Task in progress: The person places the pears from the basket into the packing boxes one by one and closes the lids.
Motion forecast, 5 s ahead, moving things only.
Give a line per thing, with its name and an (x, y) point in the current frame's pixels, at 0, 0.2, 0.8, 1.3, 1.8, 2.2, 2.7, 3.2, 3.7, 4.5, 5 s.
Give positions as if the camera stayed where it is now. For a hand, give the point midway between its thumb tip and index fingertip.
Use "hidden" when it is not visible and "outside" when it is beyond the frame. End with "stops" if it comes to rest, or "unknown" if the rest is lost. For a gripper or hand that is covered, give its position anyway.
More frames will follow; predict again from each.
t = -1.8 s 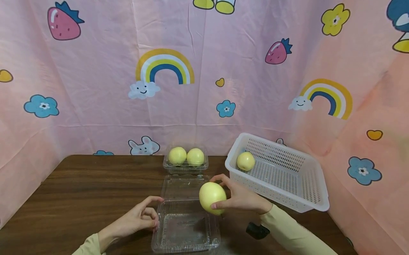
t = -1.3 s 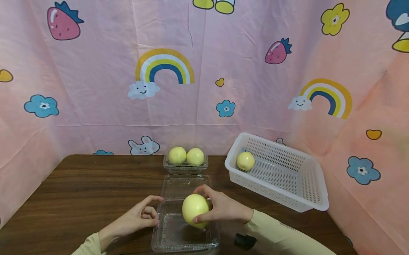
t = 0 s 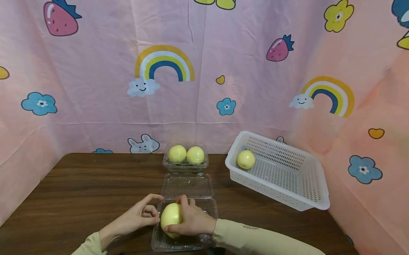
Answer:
right hand: (164, 216) (163, 216) (168, 211) (175, 212) (184, 204) (193, 197) (206, 188) (222, 174) (228, 167) (238, 158) (241, 153)

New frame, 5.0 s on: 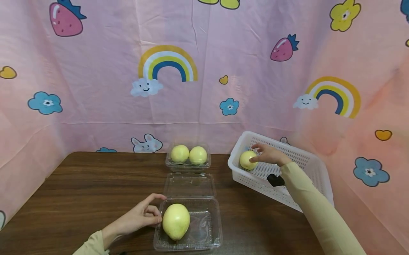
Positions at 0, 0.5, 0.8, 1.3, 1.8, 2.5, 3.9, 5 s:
yellow pear: (249, 160) (249, 160) (249, 160) (249, 160) (248, 160) (248, 159) (251, 155) (249, 152)
right hand: (244, 154) (246, 151) (245, 150) (245, 153) (241, 155) (239, 155) (242, 150) (240, 146)

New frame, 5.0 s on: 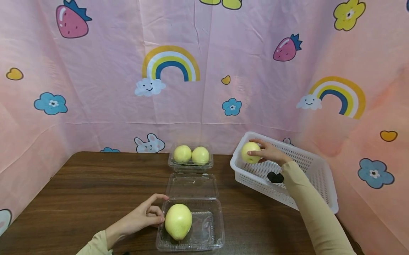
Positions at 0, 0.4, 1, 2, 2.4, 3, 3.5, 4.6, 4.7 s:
yellow pear: (251, 152) (250, 151) (247, 155) (243, 162) (242, 167) (239, 175) (237, 180) (227, 198) (225, 199)
right hand: (243, 147) (241, 146) (238, 149) (234, 157) (232, 162) (230, 169) (228, 174) (217, 191) (215, 193)

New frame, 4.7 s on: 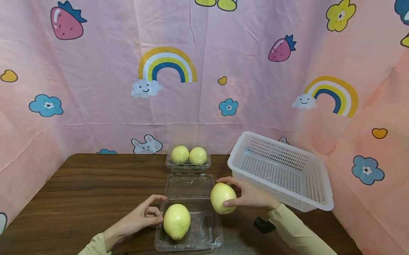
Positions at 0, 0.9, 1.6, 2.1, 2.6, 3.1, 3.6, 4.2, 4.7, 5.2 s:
yellow pear: (223, 198) (208, 211) (202, 223) (203, 226) stops
left hand: (159, 208) (159, 208) (159, 208) (159, 208) (159, 207) (159, 205) (157, 198) (156, 190) (160, 188) (160, 189)
right hand: (213, 192) (197, 206) (191, 218) (192, 220) (201, 209) (209, 200) (212, 192) (211, 186) stops

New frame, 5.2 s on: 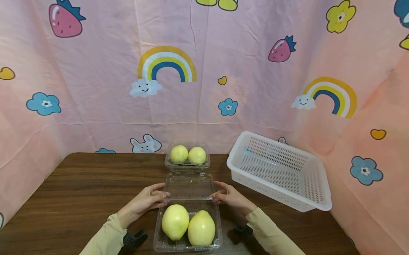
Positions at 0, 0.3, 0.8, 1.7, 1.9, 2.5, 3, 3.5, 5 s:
left hand: (159, 189) (159, 191) (158, 191) (158, 187) (158, 187) (154, 193) (151, 198) (149, 198) (151, 206)
right hand: (208, 188) (207, 189) (207, 188) (208, 182) (210, 183) (213, 189) (217, 196) (218, 201) (217, 212)

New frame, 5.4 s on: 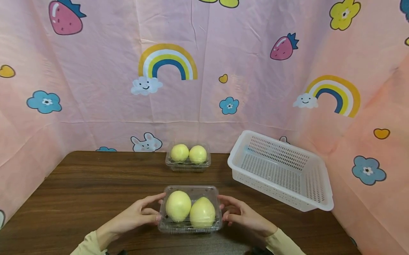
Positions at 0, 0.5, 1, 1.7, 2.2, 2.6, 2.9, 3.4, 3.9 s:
yellow pear: (178, 206) (179, 204) (178, 201) (179, 199) (178, 198) (178, 199) (178, 199) (178, 198) (177, 194)
yellow pear: (203, 213) (203, 211) (202, 207) (202, 205) (202, 205) (202, 205) (202, 205) (202, 204) (200, 200)
clear plastic clamshell box: (190, 210) (191, 207) (190, 204) (190, 202) (190, 202) (190, 202) (190, 202) (190, 202) (188, 198)
left hand: (156, 204) (159, 203) (159, 201) (160, 199) (159, 199) (159, 198) (159, 199) (159, 198) (158, 195)
right hand: (214, 206) (210, 204) (209, 200) (209, 198) (209, 199) (208, 200) (208, 199) (208, 198) (207, 195)

